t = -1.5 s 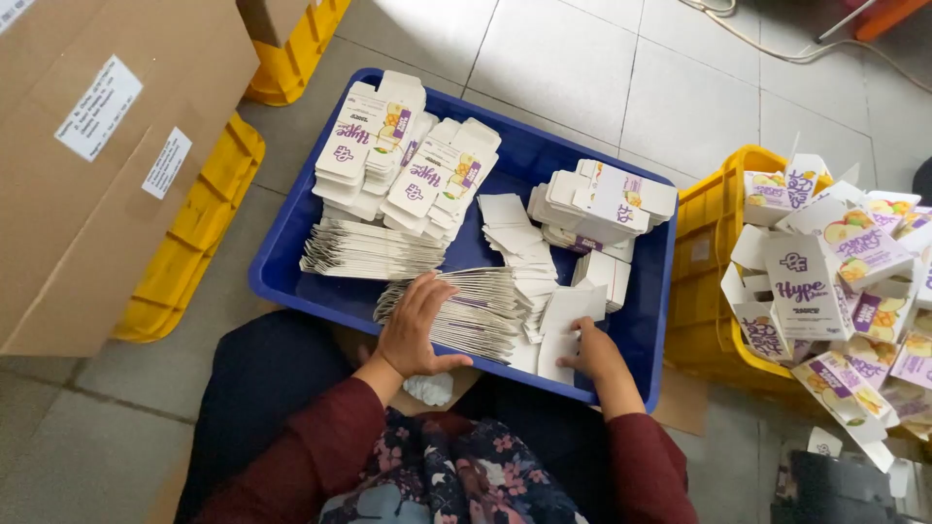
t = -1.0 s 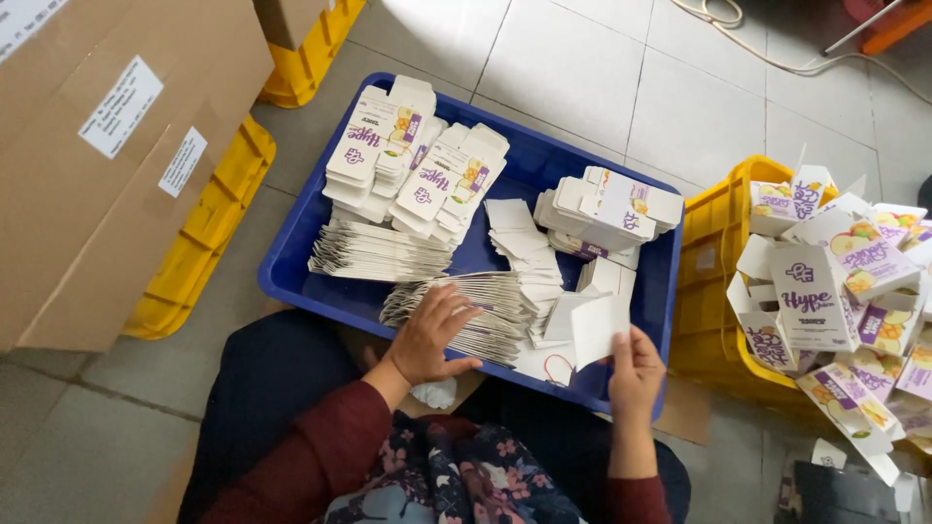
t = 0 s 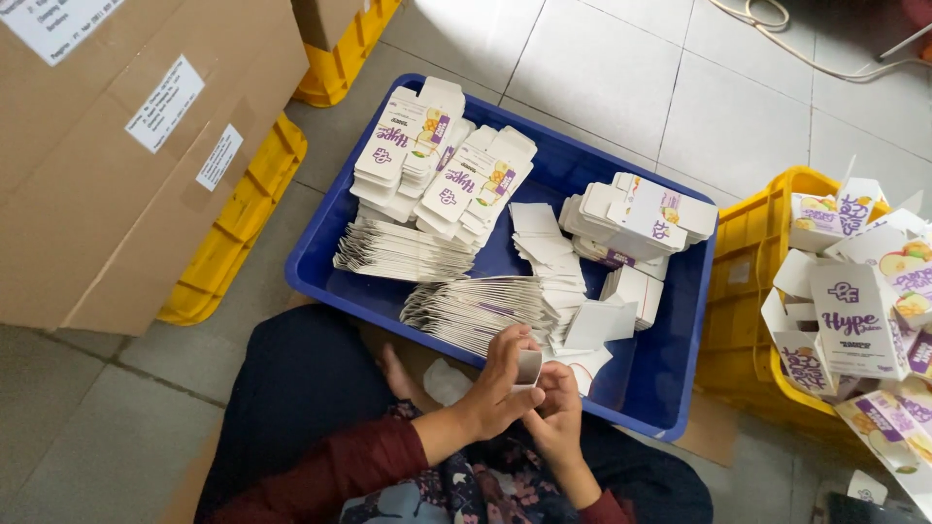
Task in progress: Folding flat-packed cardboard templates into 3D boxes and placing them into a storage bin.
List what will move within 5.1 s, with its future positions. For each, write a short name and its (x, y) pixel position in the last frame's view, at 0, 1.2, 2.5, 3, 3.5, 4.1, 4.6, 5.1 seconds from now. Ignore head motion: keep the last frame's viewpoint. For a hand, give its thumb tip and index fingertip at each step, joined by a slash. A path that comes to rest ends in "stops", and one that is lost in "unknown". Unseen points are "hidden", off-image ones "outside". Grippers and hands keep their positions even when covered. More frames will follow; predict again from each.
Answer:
white cardboard insert: (527, 370) (586, 324) (581, 340) stops
white and purple Hype juice carton: hidden (479, 240) (517, 330) (528, 348) (611, 382) (554, 404) (546, 414) (540, 421)
left hand: (542, 392)/(533, 334) (437, 238)/(445, 231) (521, 361)/(529, 312) (500, 301)/(536, 314) (548, 381)/(516, 355) (556, 428)/(562, 379) (549, 435)/(565, 382) (543, 441)/(565, 394)
right hand: (520, 404)/(538, 369) (575, 334)/(601, 321) (514, 425)/(550, 353) (541, 438)/(572, 361) (633, 396)/(651, 355) (591, 414)/(588, 385) (600, 410)/(611, 372) (605, 446)/(597, 376)

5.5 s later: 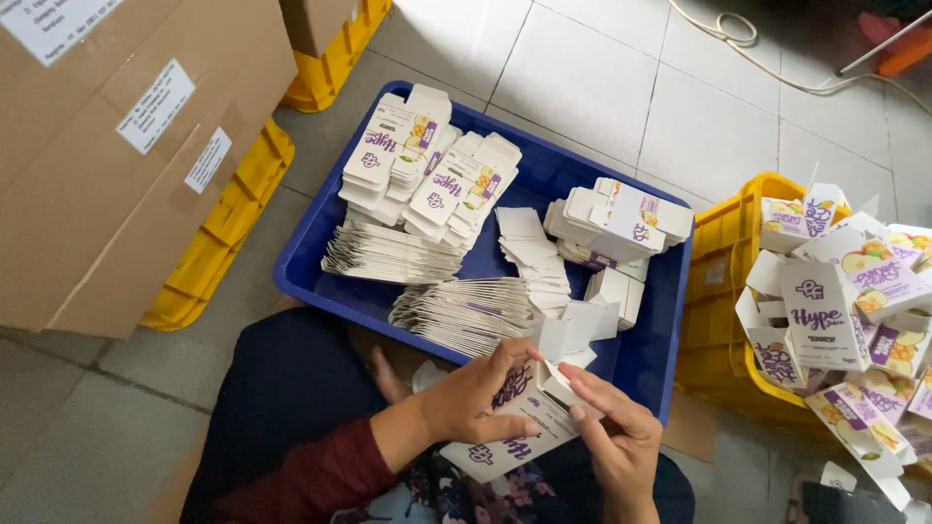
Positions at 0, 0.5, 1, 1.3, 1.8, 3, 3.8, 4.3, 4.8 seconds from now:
white cardboard insert: (564, 339) (564, 339) (564, 339) (564, 339) (564, 339) (572, 328) (526, 327) (506, 332) hidden
white and purple Hype juice carton: (521, 415) (521, 419) (516, 425) (515, 425) (515, 383) (487, 306) (480, 322) stops
left hand: (534, 432)/(537, 354) (532, 433)/(559, 362) (534, 425)/(557, 377) (537, 423)/(551, 387) (485, 340)/(494, 321) (479, 324)/(474, 289) (478, 337)/(480, 298) stops
right hand: (572, 414)/(570, 383) (574, 413)/(565, 384) (541, 423)/(552, 382) (544, 415)/(548, 391) (516, 414)/(531, 379) (558, 342)/(589, 324) (541, 348)/(548, 327) (515, 347)/(505, 326) (496, 344)/(499, 324)

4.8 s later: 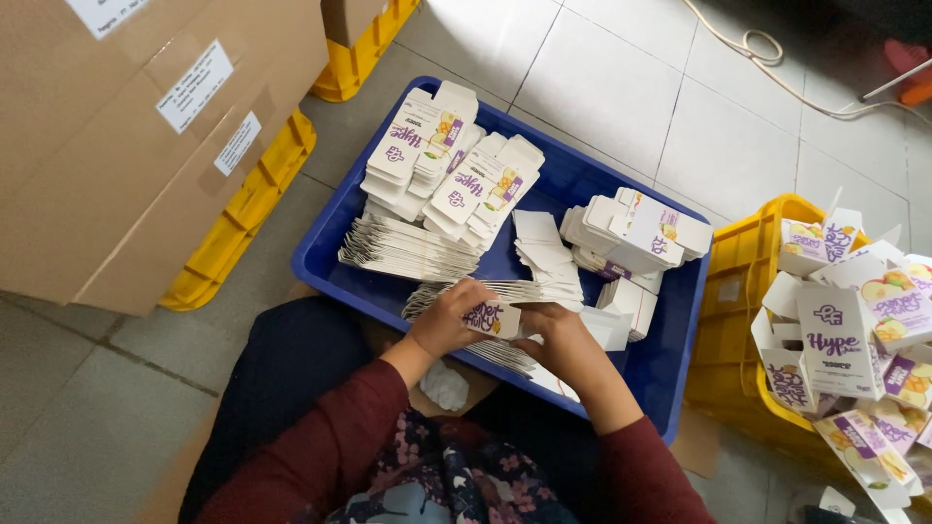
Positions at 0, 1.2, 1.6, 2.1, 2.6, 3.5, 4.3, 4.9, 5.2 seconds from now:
left hand: (499, 335)/(498, 299) (499, 336)/(496, 290) (497, 330)/(490, 292) (495, 328)/(489, 303) (498, 320)/(483, 288) (491, 331)/(482, 302) (493, 333)/(479, 312) stops
right hand: (513, 346)/(516, 326) (517, 311)/(512, 316) (516, 317)/(523, 313) (515, 329)/(519, 339) (520, 310)/(514, 297) (501, 311)/(501, 308) (519, 359)/(523, 356) (500, 348)/(507, 350) (505, 345)/(505, 341)

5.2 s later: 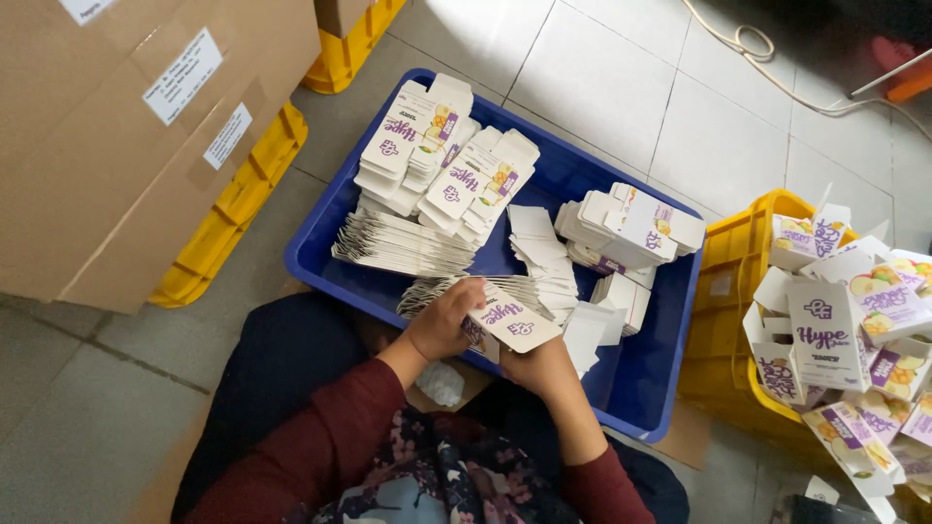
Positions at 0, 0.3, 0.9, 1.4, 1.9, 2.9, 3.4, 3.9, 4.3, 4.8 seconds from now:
white and purple Hype juice carton: (507, 322) (504, 318) (499, 312) (490, 308) (504, 303) hidden hidden hidden hidden hidden
left hand: (488, 322)/(481, 305) (485, 320)/(483, 305) (477, 319)/(481, 299) (486, 320)/(478, 289) (493, 357)/(491, 282) (489, 310)/(490, 285) stops
right hand: (503, 340)/(502, 336) (497, 331)/(518, 341) (516, 317)/(519, 321) (513, 309)/(519, 312) (486, 359)/(506, 313) unknown

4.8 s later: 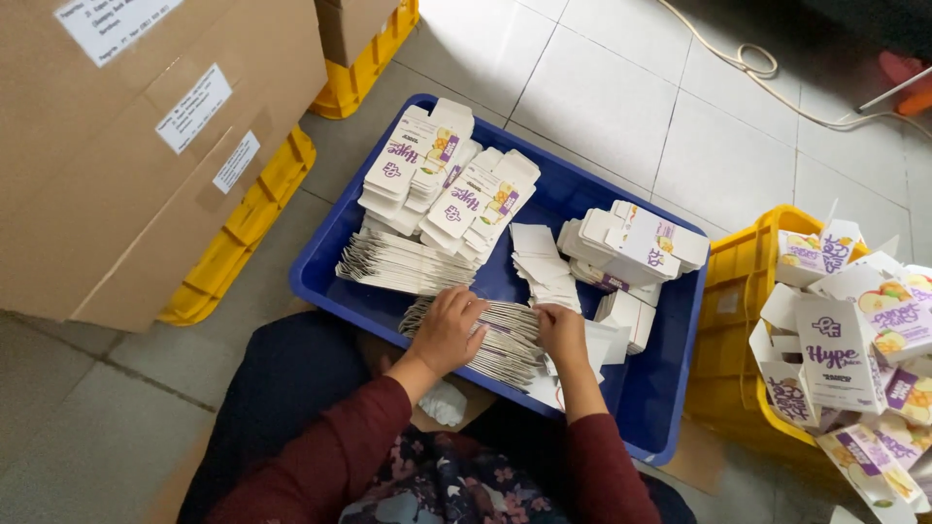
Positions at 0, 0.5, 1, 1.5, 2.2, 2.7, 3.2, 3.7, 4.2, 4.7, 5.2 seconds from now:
white and purple Hype juice carton: hidden hidden (518, 293) (543, 314) (550, 310) (558, 280) (515, 302) (511, 326) (571, 378) (529, 375) (524, 394)
left hand: (488, 326)/(490, 305) (484, 325)/(486, 304) (483, 321)/(483, 281) (488, 338)/(487, 284) (501, 386)/(490, 293) (512, 373)/(497, 290) (496, 326)/(467, 275) (512, 346)/(510, 326) (529, 364)/(531, 351) (525, 387)/(524, 320) (520, 381)/(530, 352)
right hand: (538, 314)/(531, 308) (551, 301)/(543, 282) (577, 299)/(564, 290) (599, 340)/(598, 338) (607, 332)/(622, 318) (566, 357)/(554, 359) (538, 375)/(529, 370) (563, 378)/(541, 385) (554, 398)/(586, 352) (531, 401)/(575, 337) (544, 388)/(548, 360)

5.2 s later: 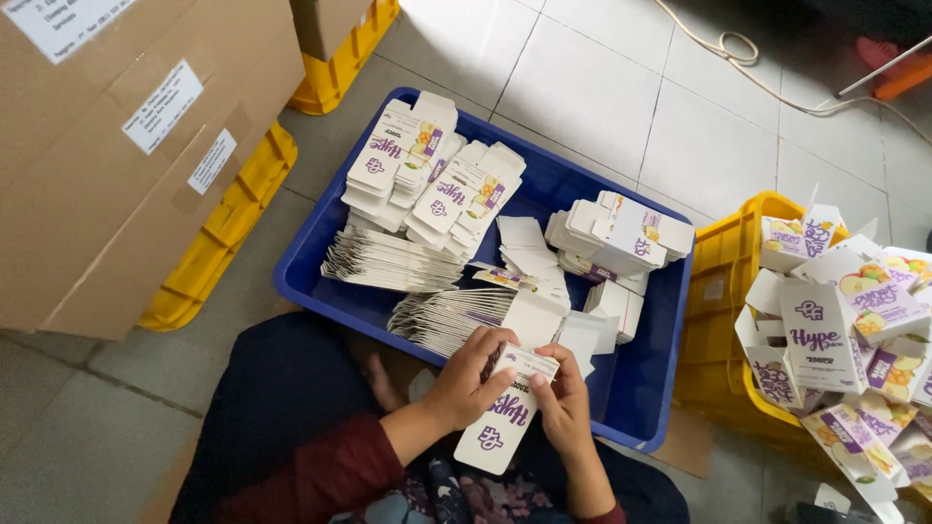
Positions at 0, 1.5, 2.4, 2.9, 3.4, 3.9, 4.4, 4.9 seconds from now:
white and purple Hype juice carton: (513, 386) (511, 398) (517, 408) (525, 416) (531, 419) (531, 424) (534, 430) (541, 396)
left hand: (508, 373)/(517, 344) (507, 401)/(512, 339) (522, 408)/(538, 368) (534, 413)/(547, 373) (538, 413)/(544, 374) (548, 419)/(562, 350) (550, 429)/(567, 372) (531, 438)/(545, 356)
right hand: (533, 379)/(536, 351) (559, 397)/(552, 372) (541, 409)/(554, 384) (547, 406)/(552, 383) (550, 402)/(551, 380) (550, 408)/(554, 381) (559, 415)/(559, 399) (562, 417)/(563, 399)

